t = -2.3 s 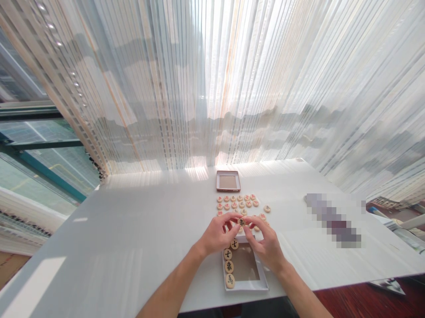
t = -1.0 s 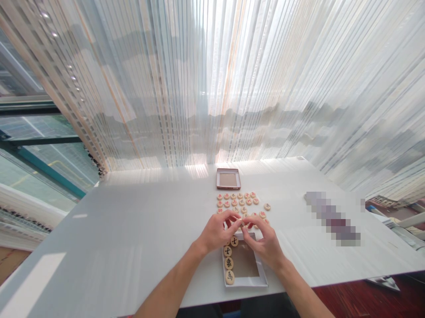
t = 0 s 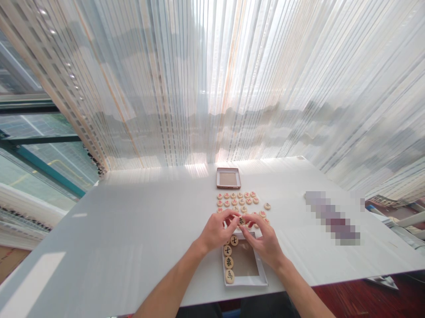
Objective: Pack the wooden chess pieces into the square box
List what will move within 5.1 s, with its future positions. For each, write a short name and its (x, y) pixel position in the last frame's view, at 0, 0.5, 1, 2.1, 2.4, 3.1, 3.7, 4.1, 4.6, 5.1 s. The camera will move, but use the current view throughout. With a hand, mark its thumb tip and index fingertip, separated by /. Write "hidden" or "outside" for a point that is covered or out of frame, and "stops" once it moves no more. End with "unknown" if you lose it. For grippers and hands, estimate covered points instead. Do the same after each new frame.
round wooden chess piece with black character: (242, 220) (243, 219) (244, 221) (243, 221) (242, 221) (243, 223) (243, 221) (247, 226) (244, 239) (243, 241)
left hand: (239, 219)/(242, 217) (241, 225)/(246, 216) (242, 228)/(246, 222) (241, 227)/(245, 219) (241, 229)/(244, 221) (241, 223)/(242, 223) (239, 226)/(244, 222) (237, 243)/(238, 234) (236, 246)/(237, 237) (236, 245)/(237, 238)
right hand: (244, 227)/(242, 218) (248, 225)/(244, 217) (246, 224)/(246, 222) (246, 226)/(245, 219) (246, 224)/(244, 221) (245, 228)/(242, 224) (246, 225)/(246, 226) (249, 225)/(251, 228) (245, 239)/(247, 244) (243, 240)/(247, 248)

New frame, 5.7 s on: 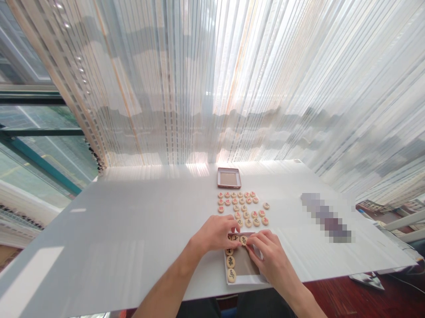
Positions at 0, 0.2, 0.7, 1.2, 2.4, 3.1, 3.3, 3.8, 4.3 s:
left hand: (239, 244)/(238, 234) (238, 244)/(237, 234) (240, 240)/(238, 233) (240, 241)/(238, 234) (233, 218)/(233, 221) (229, 210)/(229, 214) (229, 210)/(229, 213) (227, 208)/(228, 211) (226, 208)/(228, 210)
right hand: (250, 246)/(248, 248) (249, 243)/(247, 247) (248, 242)/(248, 245) (247, 243)/(247, 244) (254, 226)/(251, 227) (241, 201)/(239, 203) (242, 203)/(240, 206) (235, 208)/(235, 212) (230, 208)/(233, 210)

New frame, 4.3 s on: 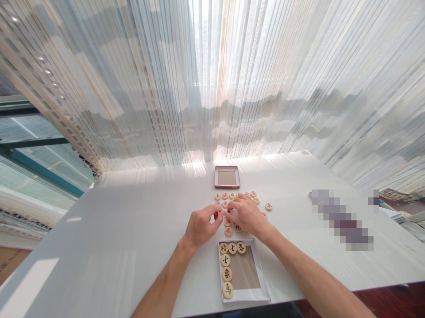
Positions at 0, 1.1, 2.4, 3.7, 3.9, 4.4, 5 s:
round wooden chess piece with black character: (228, 211) (224, 208) (259, 237) stops
left hand: (221, 213)/(223, 214) (225, 207)/(225, 208) (220, 256)/(224, 248) stops
right hand: (226, 211)/(230, 213) (228, 213)/(224, 210) (261, 244)/(256, 232) (263, 241)/(257, 232) (260, 243)/(258, 235) (261, 242)/(259, 240) (263, 242)/(258, 234)

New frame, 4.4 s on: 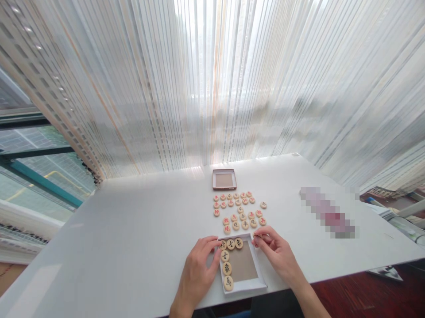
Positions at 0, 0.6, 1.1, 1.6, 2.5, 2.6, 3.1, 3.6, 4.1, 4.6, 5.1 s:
round wooden chess piece with black character: (256, 236) (256, 233) (257, 234) (254, 236) (255, 234) (255, 233) (247, 244) (241, 243) (246, 246) (252, 238) (248, 241)
left hand: (219, 251)/(223, 246) (218, 251)/(222, 245) (219, 250)/(223, 245) (219, 250)/(222, 245) (219, 250)/(223, 244) (218, 250)/(222, 244) (247, 250)/(243, 240) (243, 243)/(242, 244) (246, 248)/(249, 244) (237, 246)/(240, 241) (230, 248)/(234, 245)
right hand: (257, 236)/(255, 235) (258, 236)/(254, 230) (254, 239)/(254, 232) (256, 236)/(253, 235) (255, 240)/(253, 230) (254, 239)/(252, 229) (252, 252)/(248, 238) (251, 255)/(247, 239) (254, 251)/(249, 244) (257, 243)/(253, 236) (250, 243)/(247, 242)

